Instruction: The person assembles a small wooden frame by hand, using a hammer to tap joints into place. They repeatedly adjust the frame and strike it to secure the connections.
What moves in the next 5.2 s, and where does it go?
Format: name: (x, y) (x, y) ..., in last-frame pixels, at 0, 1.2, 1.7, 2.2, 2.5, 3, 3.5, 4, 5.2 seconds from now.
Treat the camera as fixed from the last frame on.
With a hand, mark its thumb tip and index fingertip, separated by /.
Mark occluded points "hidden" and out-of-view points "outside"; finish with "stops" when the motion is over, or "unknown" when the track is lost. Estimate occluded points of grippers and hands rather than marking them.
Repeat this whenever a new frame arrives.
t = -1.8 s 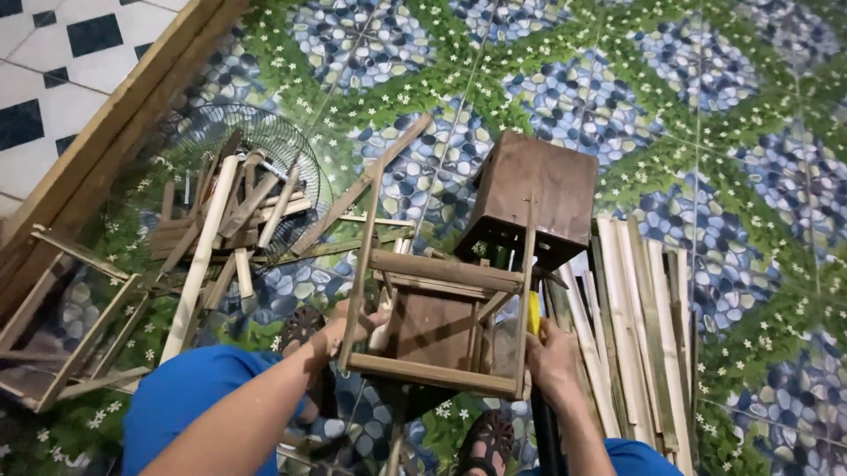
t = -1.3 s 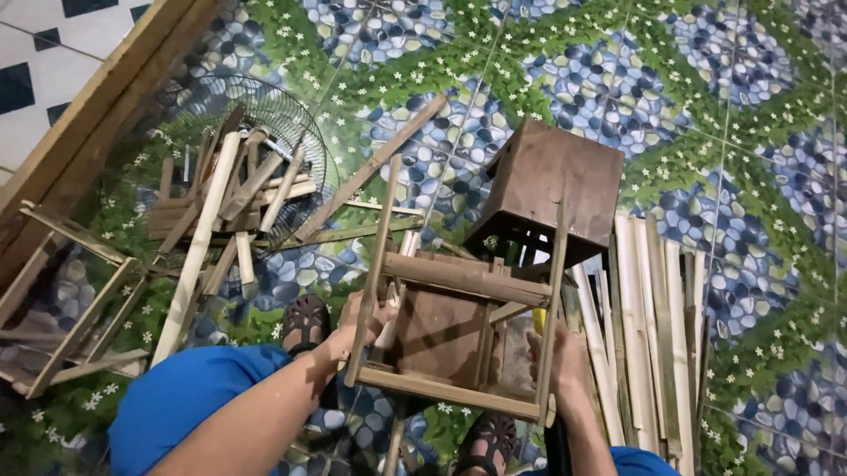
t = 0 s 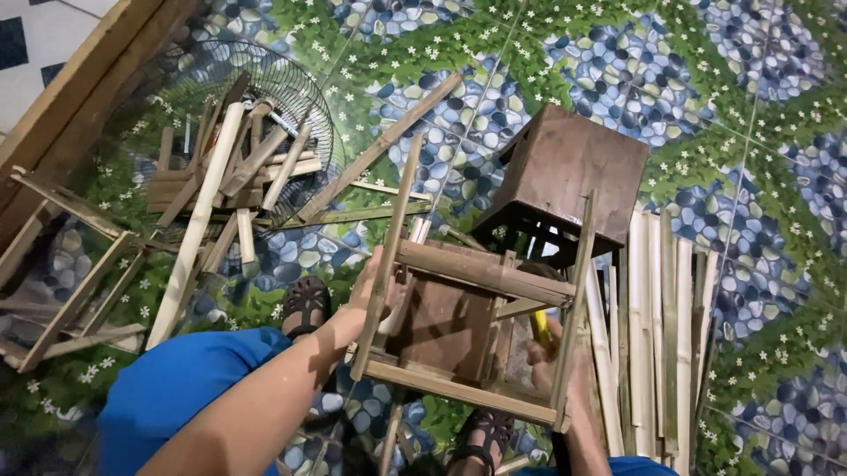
claw hammer with yellow and black handle: (543, 337) (549, 335) (586, 379) (610, 403) (608, 388) (613, 384) (576, 377) (565, 368) (543, 369)
small wooden frame: (474, 308) (471, 307) (427, 298) (404, 297) (418, 312) (426, 319) (413, 315) (412, 314) (396, 318)
left hand: (396, 274)/(400, 256) (387, 277)/(387, 245) (310, 304)/(310, 308) (419, 347)/(421, 349) (478, 341)/(477, 322) (515, 320)/(502, 289) (518, 306)/(505, 281) (504, 292)/(502, 281) (513, 267)/(501, 269)
right hand: (537, 347)/(546, 316) (541, 350)/(552, 316) (584, 355)/(577, 345) (605, 377)/(599, 371) (607, 366)/(600, 348) (612, 358)/(606, 338) (573, 363)/(568, 348) (565, 351)/(556, 338) (532, 354)/(536, 365)

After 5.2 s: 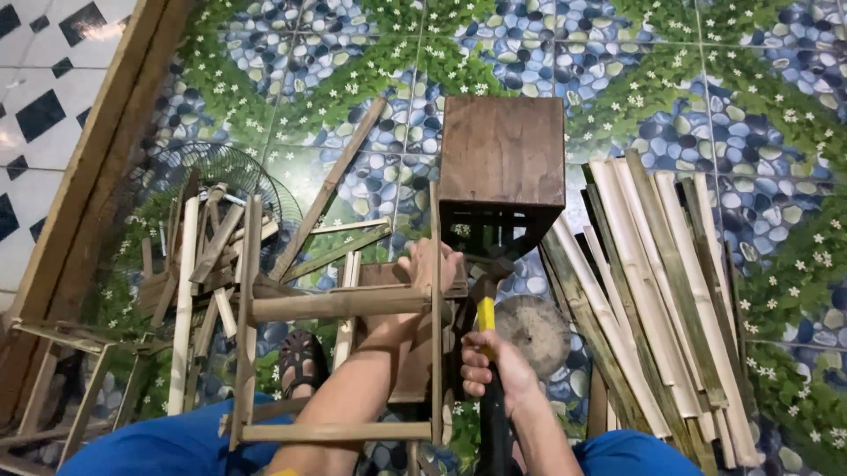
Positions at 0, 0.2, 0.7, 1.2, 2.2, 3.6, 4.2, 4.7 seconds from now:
claw hammer with yellow and black handle: (488, 349) (495, 350) (504, 348) (496, 340) (531, 345) (466, 292) (472, 271) (436, 264)
small wooden frame: (347, 341) (347, 340) (345, 337) (354, 338) (397, 315) (408, 330) (446, 333) (447, 345)
left hand: (457, 255)/(448, 261) (454, 260)/(449, 251) (452, 296)/(452, 279) (444, 297)/(441, 271) (244, 328)/(256, 297) (315, 285)/(325, 302) (357, 292)/(360, 295) (363, 292)/(361, 288)
right hand: (475, 337)/(479, 347) (479, 333)/(484, 341) (489, 334)/(482, 342) (482, 329)/(490, 297) (512, 343)/(511, 331) (452, 301)/(468, 312) (454, 285)/(450, 272) (419, 277)/(411, 262)

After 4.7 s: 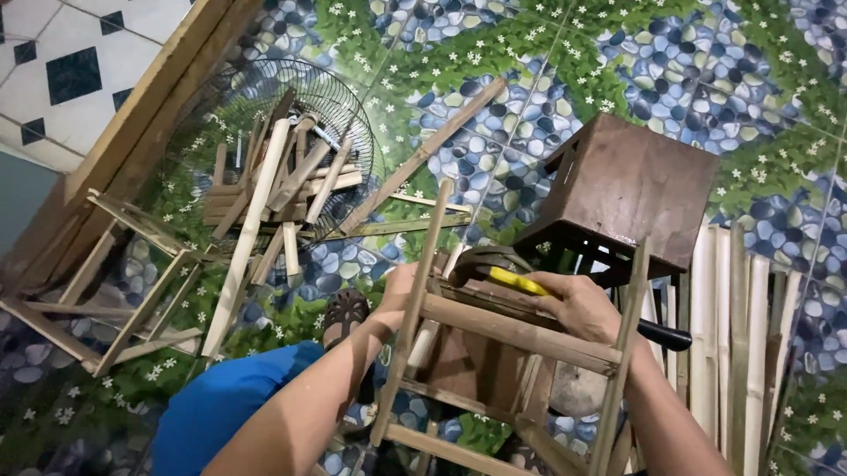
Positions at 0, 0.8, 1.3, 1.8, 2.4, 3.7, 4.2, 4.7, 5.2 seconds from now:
claw hammer with yellow and black handle: (556, 296) (571, 283) (622, 294) (632, 302) (657, 300) (504, 468) (505, 453) outside outside
small wooden frame: (508, 368) (509, 367) (501, 364) (496, 367) (497, 350) (504, 298) (498, 305) (435, 295) outside
left hand: (444, 285)/(440, 279) (439, 283)/(437, 281) (441, 280)/(441, 277) (446, 290)/(442, 290) (415, 285)/(416, 278) (402, 338)/(398, 341) (398, 348)/(403, 355) (358, 379)/(336, 354) outside
right hand: (533, 303)/(524, 282) (548, 289)/(541, 267) (588, 286)/(591, 264) (597, 290)/(602, 268) (626, 295)/(630, 283) (499, 458)/(495, 462) (500, 443)/(497, 444) (569, 461)/(573, 452) outside

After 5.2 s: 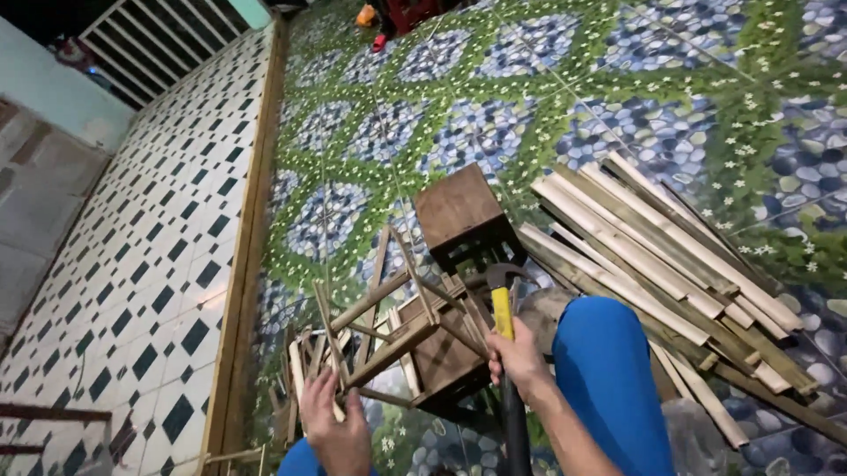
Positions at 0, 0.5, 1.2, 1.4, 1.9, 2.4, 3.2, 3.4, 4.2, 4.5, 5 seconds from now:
claw hammer with yellow and black handle: (507, 354) (511, 370) (505, 379) (505, 378) (503, 378) (502, 379) (502, 378) (501, 378) (520, 359) (547, 356) (526, 362)
left hand: (355, 398)/(337, 377) (410, 370)/(402, 346) (407, 362)/(406, 344) (407, 362)/(404, 344) (408, 361)/(405, 344) (407, 362)/(405, 345) (405, 360)/(403, 342) (406, 360)/(404, 342) (365, 370)/(356, 347) (351, 373)/(323, 360) (357, 379)/(349, 368)
right hand: (492, 340)/(493, 336) (504, 373)/(506, 365) (503, 384)/(503, 375) (503, 384)/(502, 375) (503, 386)/(499, 372) (505, 385)/(498, 374) (503, 385)/(497, 369) (502, 385)/(498, 371) (510, 363)/(509, 362) (535, 364)/(537, 352) (515, 358)/(510, 354)

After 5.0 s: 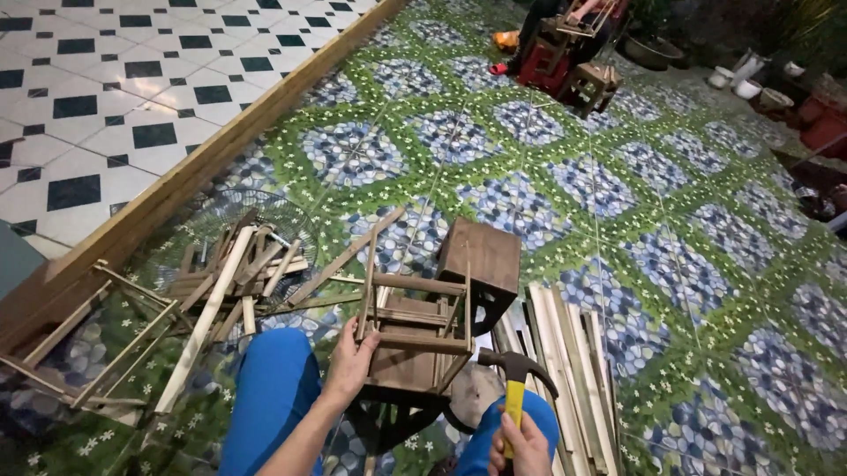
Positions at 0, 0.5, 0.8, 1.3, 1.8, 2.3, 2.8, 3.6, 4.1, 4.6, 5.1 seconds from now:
claw hammer with yellow and black handle: (512, 426) (511, 426) (511, 424) (515, 422) (513, 413) (517, 400) (497, 340) (505, 355) stops
right hand: (508, 418)/(498, 409) (507, 416)/(495, 409) (508, 407)/(497, 400) (507, 410)/(500, 400) (500, 413)/(515, 391) (505, 402)/(516, 384) (486, 337)/(498, 320) (498, 338)/(496, 340) stops

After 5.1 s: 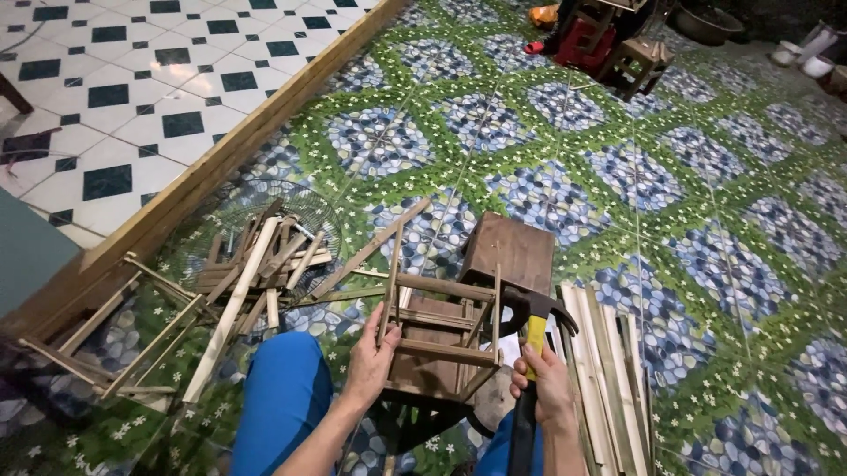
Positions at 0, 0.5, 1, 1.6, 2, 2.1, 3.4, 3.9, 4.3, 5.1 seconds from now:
claw hammer with yellow and black handle: (531, 368) (547, 377) (366, 391) (365, 355) (365, 351) (365, 350) (364, 347) (363, 352) (416, 357) (471, 446)
small wooden frame: (443, 323) (442, 325) (429, 332) (448, 320) (447, 318) (449, 318) (450, 319) (453, 323) (473, 310) (455, 312)
left hand: (396, 334)/(381, 305) (381, 332)/(363, 306) (368, 357)/(380, 358) (365, 307)/(372, 314) (362, 303)/(373, 310) (362, 303)/(373, 310) (364, 304)/(374, 310) (365, 308)/(376, 313) (430, 368)/(423, 342) (415, 291)/(401, 250)
right hand: (528, 346)/(520, 341) (536, 382)/(537, 346) (406, 409)/(401, 376) (425, 365)/(429, 340) (424, 362)/(427, 338) (425, 362)/(427, 338) (423, 355)/(422, 333) (426, 357)/(427, 334) (418, 421)/(443, 358) (468, 459)/(464, 437)

